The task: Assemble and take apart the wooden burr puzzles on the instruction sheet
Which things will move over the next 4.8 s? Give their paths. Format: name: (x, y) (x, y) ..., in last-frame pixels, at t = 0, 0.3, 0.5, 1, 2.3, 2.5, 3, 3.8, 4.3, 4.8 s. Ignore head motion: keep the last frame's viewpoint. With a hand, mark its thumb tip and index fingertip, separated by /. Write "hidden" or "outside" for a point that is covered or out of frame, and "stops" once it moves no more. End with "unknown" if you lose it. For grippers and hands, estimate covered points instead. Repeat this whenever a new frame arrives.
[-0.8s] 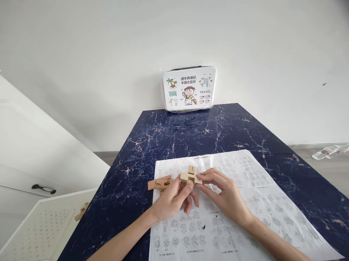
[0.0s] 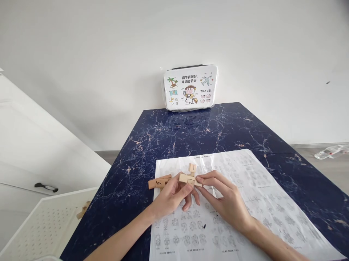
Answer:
partly assembled wooden burr puzzle: (190, 177) (191, 177) (191, 176) (187, 178) (198, 183) (197, 186) (196, 186) (192, 184) (190, 187) (195, 187)
left hand: (194, 184)/(197, 185) (195, 185)/(198, 186) (193, 182)/(196, 184) (182, 172)/(187, 185) (191, 180)/(189, 192) (193, 183)/(190, 194) (190, 181)/(193, 187) (188, 182)/(191, 181) (189, 192)/(189, 180) (205, 206)/(195, 176)
right hand: (200, 187)/(196, 185) (201, 187)/(198, 186) (200, 185)/(198, 182) (197, 182)/(197, 177) (207, 171)/(199, 174) (203, 175)/(196, 177) (202, 175)/(198, 179) (196, 191)/(197, 181) (194, 195)/(196, 187) (199, 185)/(194, 185)

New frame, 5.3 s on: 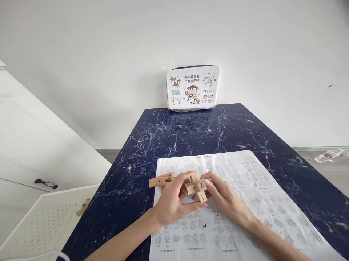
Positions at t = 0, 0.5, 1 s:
partly assembled wooden burr puzzle: (197, 187) (198, 189) (213, 165)
left hand: (208, 206)/(198, 175) (207, 208)/(200, 175) (194, 189)/(190, 169)
right hand: (203, 179)/(199, 185) (202, 177)/(203, 195) (218, 162)/(205, 162)

